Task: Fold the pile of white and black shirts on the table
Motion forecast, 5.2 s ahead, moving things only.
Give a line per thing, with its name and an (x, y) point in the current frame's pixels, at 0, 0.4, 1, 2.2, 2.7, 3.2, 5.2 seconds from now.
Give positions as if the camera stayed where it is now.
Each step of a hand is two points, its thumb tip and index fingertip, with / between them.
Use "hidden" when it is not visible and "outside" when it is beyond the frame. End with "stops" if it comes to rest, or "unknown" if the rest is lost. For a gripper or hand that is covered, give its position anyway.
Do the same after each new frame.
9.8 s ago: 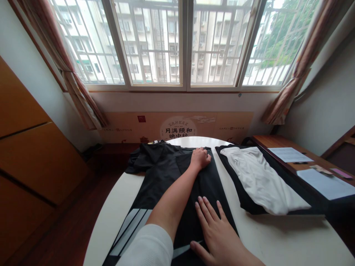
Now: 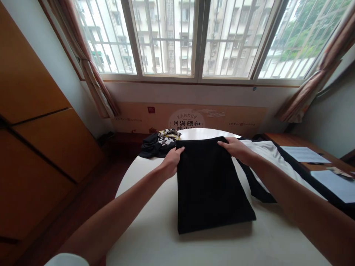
black shirt with gray stripes: (210, 185) (209, 183) (209, 182) (212, 177) (208, 178) (213, 176) (273, 171)
left hand: (187, 148)/(188, 149) (186, 156)/(184, 158) (190, 182)/(187, 176) (193, 199)/(187, 203) (200, 179)/(194, 164) (191, 164)/(186, 157) (267, 192)/(267, 184)
right hand: (216, 143)/(219, 149) (213, 148)/(214, 152) (210, 147)/(212, 150) (218, 142)/(222, 147) (205, 167)/(210, 156) (222, 159)/(230, 153) (265, 144)/(273, 136)

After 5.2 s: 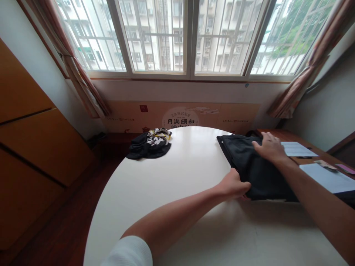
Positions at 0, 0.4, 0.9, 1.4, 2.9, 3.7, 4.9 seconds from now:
black shirt with yellow and white print: (150, 144) (150, 144) (150, 145) (186, 165) (187, 158) (191, 163) (191, 189)
left hand: (253, 190)/(254, 182) (226, 166)/(222, 173) (175, 153)/(163, 143) (178, 161)/(188, 162) (187, 146)/(185, 137) (185, 150)/(188, 151) (176, 153)/(170, 151)
right hand: (253, 141)/(262, 133) (235, 148)/(241, 142) (236, 147)/(241, 142) (198, 160)/(196, 145) (194, 164)/(196, 167) (203, 153)/(207, 148) (197, 170)/(195, 165)

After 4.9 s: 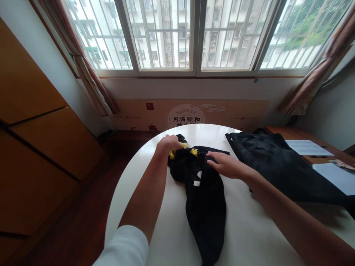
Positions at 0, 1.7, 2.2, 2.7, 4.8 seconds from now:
black shirt with yellow and white print: (202, 185) (188, 199) (191, 199) (194, 199) (197, 196)
left hand: (185, 150)/(179, 148) (170, 146)/(173, 145) (178, 149)/(180, 148) (173, 147)/(173, 139) (193, 148)/(190, 140)
right hand: (207, 166)/(205, 161) (198, 192)/(186, 174) (213, 161)/(215, 152) (217, 160)/(225, 155) (214, 138)/(217, 140)

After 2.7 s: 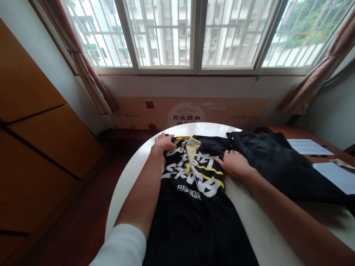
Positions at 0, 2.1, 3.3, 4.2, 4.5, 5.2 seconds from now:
black shirt with yellow and white print: (195, 198) (198, 195) (207, 194) stops
left hand: (174, 146)/(174, 138) (194, 147)/(191, 139) (176, 139)/(179, 135) (183, 140)/(186, 141) stops
right hand: (218, 158)/(226, 154) (215, 137)/(218, 139) (237, 134)/(235, 129) (204, 139)/(207, 141) (209, 137)/(212, 139) (204, 141)/(204, 135)

